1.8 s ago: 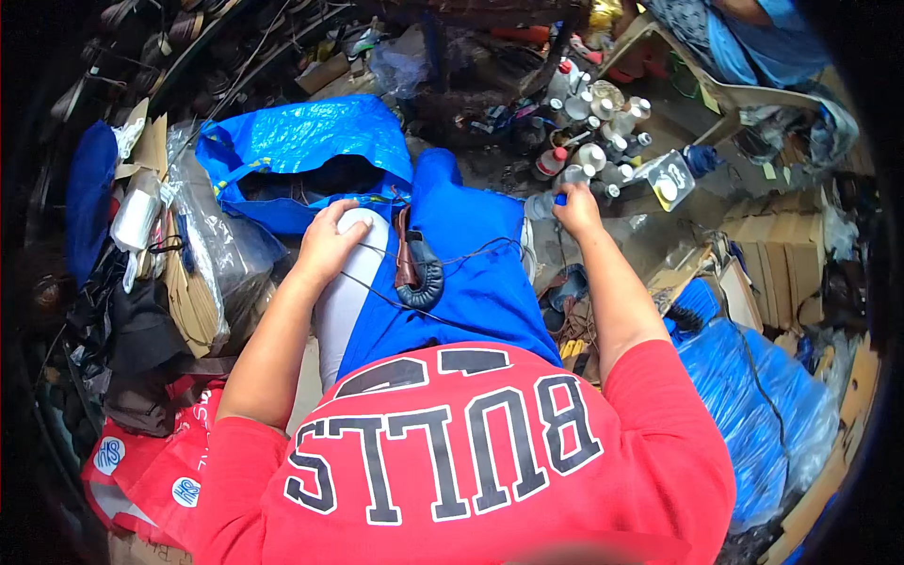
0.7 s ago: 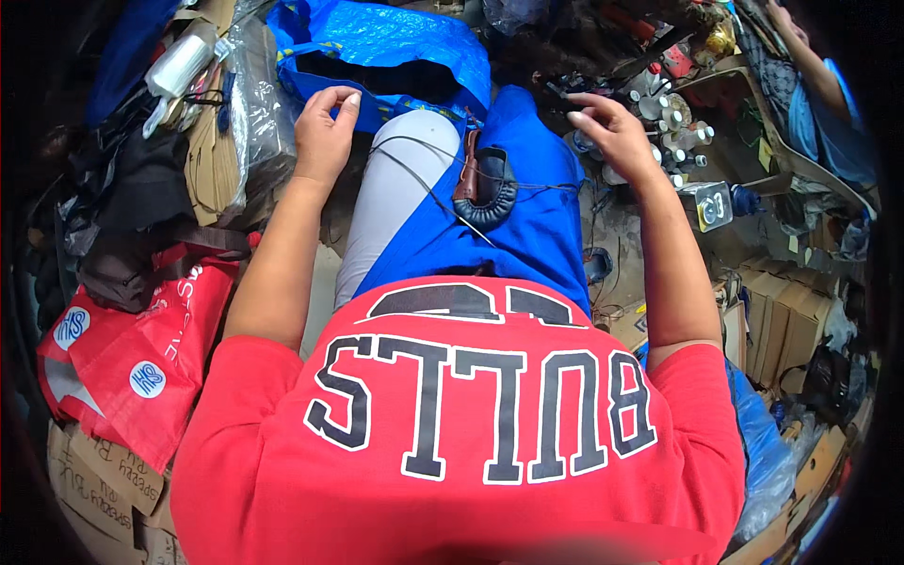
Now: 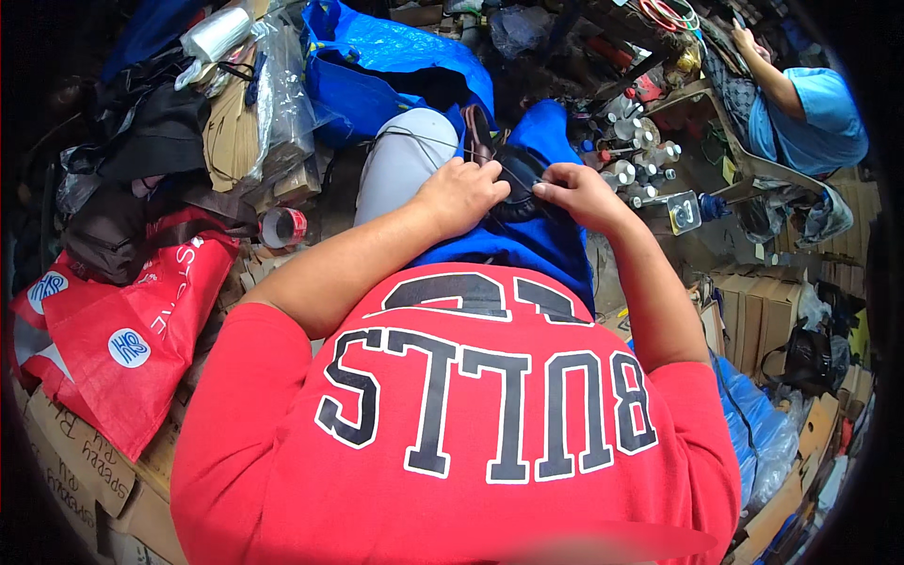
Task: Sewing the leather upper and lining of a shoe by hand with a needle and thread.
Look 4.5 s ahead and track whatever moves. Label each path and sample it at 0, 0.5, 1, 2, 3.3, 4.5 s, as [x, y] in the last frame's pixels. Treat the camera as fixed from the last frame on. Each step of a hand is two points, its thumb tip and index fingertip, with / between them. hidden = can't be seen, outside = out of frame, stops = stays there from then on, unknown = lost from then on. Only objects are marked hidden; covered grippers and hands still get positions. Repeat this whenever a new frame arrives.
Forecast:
dark sewing thread: [520, 175] [515, 173] [546, 201] [538, 185] [516, 168] [525, 181]
metal sewing needle: [538, 179] [538, 172] [551, 202] [538, 178] [528, 177] [530, 179]
metal sewing needle: hidden hidden hidden hidden [504, 159] [519, 179]
left hand: [484, 202]/[490, 196] [475, 186]/[486, 179] [540, 173]/[537, 166] [532, 170]/[537, 169] [483, 160]/[493, 154] [505, 181]/[514, 173]
right hand: [533, 193]/[544, 196] [533, 183]/[540, 190] [557, 205]/[573, 217] [548, 191]/[546, 182] [548, 202]/[540, 186] [547, 199]/[539, 184]

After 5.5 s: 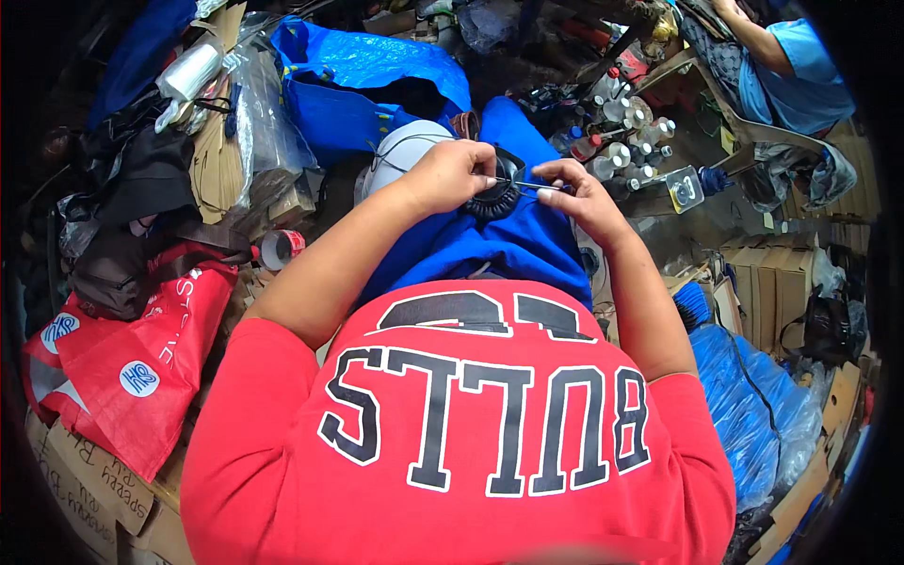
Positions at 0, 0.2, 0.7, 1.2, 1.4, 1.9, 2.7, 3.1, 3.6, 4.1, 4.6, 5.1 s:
black and brown leather shoe: [497, 188] [500, 193] [500, 190] [486, 174] [486, 174] [486, 174] [486, 174] [486, 174] [486, 174] [488, 174] [483, 174] [484, 190]
dark sewing thread: [520, 185] [536, 201] [528, 183] [543, 188] [539, 163] [541, 187] [537, 191] [532, 194] [542, 195] [521, 188] [540, 184] [530, 189]
metal sewing needle: [534, 185] [540, 188] [535, 180] [585, 195] [580, 192] [564, 183] [554, 186] [541, 188] [554, 178] [565, 170] [574, 163] [521, 178]
metal sewing needle: [503, 179] [477, 173] [418, 160] [363, 151] hidden hidden hidden hidden hidden hidden hidden hidden
left hand: [491, 184]/[487, 178] [496, 179]/[501, 173] [499, 182]/[499, 176] [355, 149]/[361, 149] [398, 91]/[413, 97] [461, 271]/[484, 269] [420, 275]/[432, 269] [401, 190]/[410, 185] [60, 129]/[59, 127] [462, 203]/[461, 187] [435, 154]/[446, 137] [507, 182]/[506, 172]
right hand: [542, 193]/[542, 191] [559, 211]/[559, 207] [547, 186]/[547, 181] [601, 198]/[601, 199] [611, 121]/[597, 125] [583, 165]/[568, 175] [576, 171]/[563, 182] [560, 185]/[549, 194] [713, 299]/[720, 293] [541, 205]/[547, 196] [591, 189]/[583, 170] [541, 181]/[538, 175]

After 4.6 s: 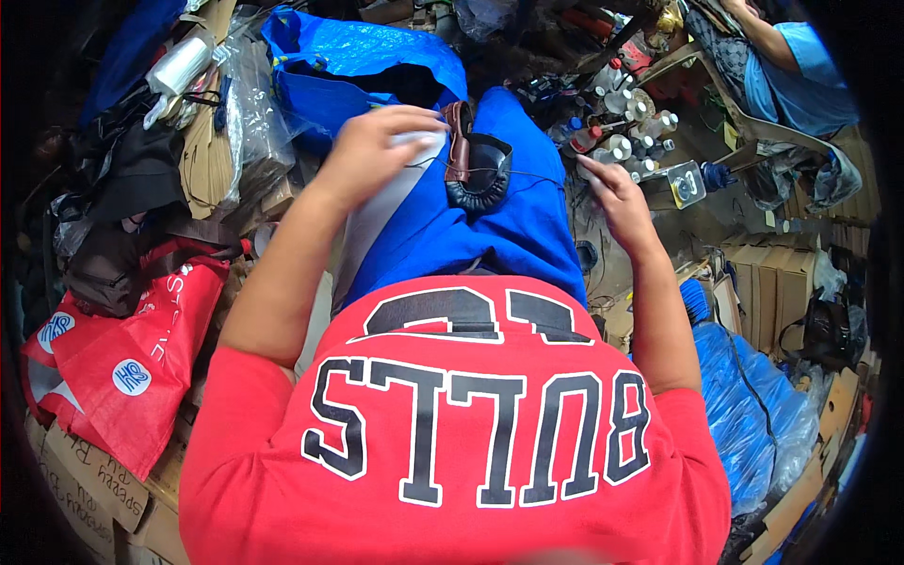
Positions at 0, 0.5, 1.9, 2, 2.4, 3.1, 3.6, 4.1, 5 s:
black and brown leather shoe: [476, 165] [478, 182] [479, 189] [480, 188] [476, 166] [476, 166] [482, 169] [488, 158] [483, 196]
dark sewing thread: [537, 177] [526, 182] [503, 183] [508, 183] [514, 180] [538, 177] [372, 181] [372, 181] [525, 202]
metal sewing needle: [572, 155] [517, 170] [504, 181] [508, 181] hidden hidden hidden [531, 175] hidden
left hand: [425, 145]/[438, 127] [502, 174]/[501, 164] [492, 175]/[505, 169] [493, 176]/[505, 168] [425, 204]/[425, 191] [390, 82]/[403, 113] [468, 214]/[467, 193] [477, 213]/[476, 186] [512, 174]/[508, 165]
right hand: [590, 182]/[581, 162] [538, 173]/[534, 167] [515, 188]/[514, 181] [514, 192]/[515, 183] [527, 206]/[536, 194] [598, 172]/[583, 183] [506, 170]/[512, 154] [527, 187]/[538, 205] [538, 205]/[559, 215]

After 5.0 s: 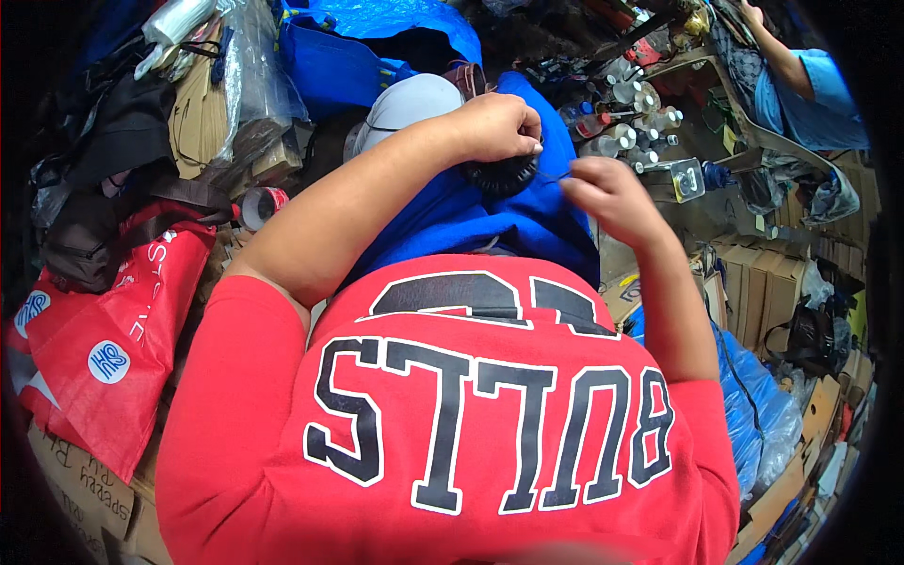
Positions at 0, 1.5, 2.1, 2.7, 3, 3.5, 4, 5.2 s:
black and brown leather shoe: [501, 169] [500, 163] [504, 153] [508, 156] [508, 156] [509, 159] [506, 161] [499, 143]
dark sewing thread: [548, 179] [544, 167] [524, 153] [524, 156] [523, 155] [523, 158] [526, 158] [531, 161]
metal sewing needle: hidden [537, 160] [527, 155] [531, 159] [530, 158] [531, 156] [542, 158] [558, 162]
metal sewing needle: hidden hidden hidden [520, 156] [520, 156] [511, 155] [518, 154] [469, 146]
left hand: [532, 150]/[528, 141] [522, 153]/[537, 147] [482, 123]/[523, 117] [491, 153]/[509, 145] [491, 152]/[507, 147] [497, 158]/[513, 144] [500, 155]/[494, 147] [439, 144]/[441, 139]
right hand: [561, 183]/[580, 196] [558, 174]/[548, 162] [552, 175]/[545, 162] [564, 176]/[543, 163] [559, 175]/[540, 161] [548, 178]/[539, 159] [559, 167]/[557, 160] [588, 170]/[588, 168]

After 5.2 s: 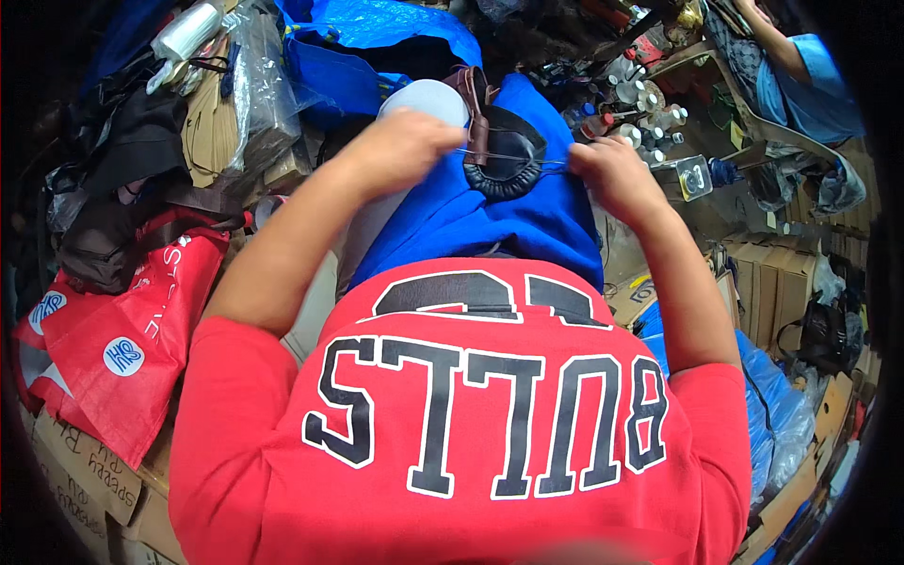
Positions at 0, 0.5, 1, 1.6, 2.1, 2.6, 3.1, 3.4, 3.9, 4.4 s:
black and brown leather shoe: [501, 150] [501, 150] [501, 150] [501, 150] [498, 168] [500, 169] [501, 174] [495, 172] [498, 153] [498, 153]
dark sewing thread: [530, 162] [446, 118] [546, 157] [417, 137] [542, 160] [540, 167] [529, 165] [522, 164] [558, 164] [568, 166]
metal sewing needle: [557, 162] hidden hidden hidden [539, 145] [537, 159] [537, 167] [523, 158] hidden hidden
left hand: [437, 149]/[440, 144] [504, 198]/[500, 208] [113, 70]/[118, 63] [328, 124]/[324, 146] [520, 148]/[524, 131] [528, 158]/[530, 154] [511, 168]/[534, 163] [512, 158]/[528, 149] [438, 173]/[422, 163] [413, 32]/[420, 75]
right hand: [587, 170]/[587, 167] [595, 125]/[573, 142] [684, 267]/[687, 251] [609, 185]/[623, 204] [563, 155]/[556, 143] [547, 170]/[544, 161] [560, 177]/[546, 172] [548, 169]/[538, 166] [681, 172]/[673, 178] [690, 228]/[679, 212]

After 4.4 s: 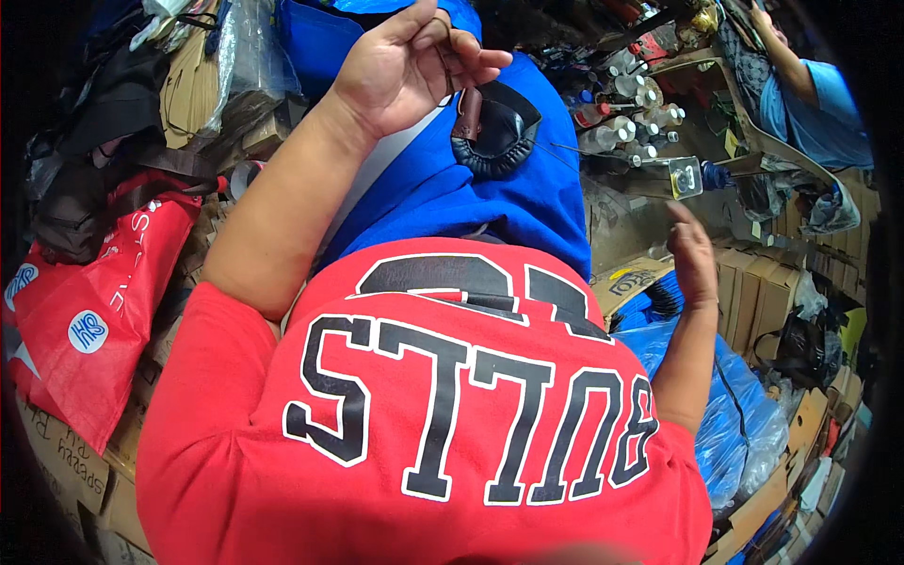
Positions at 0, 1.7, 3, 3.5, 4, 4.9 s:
dark sewing thread: [568, 147] [390, 107] [545, 163] [544, 151] [529, 130] [510, 129]
left hand: outside/[419, 35] [491, 181]/[497, 156] [530, 131]/[536, 130] [521, 138]/[538, 133] [509, 110]/[530, 105] [459, 125]/[493, 114]
right hand: [682, 227]/[671, 209] [540, 144]/[559, 157] [564, 167]/[554, 150] [555, 154]/[545, 142] [548, 157]/[544, 143] [542, 189]/[534, 156]

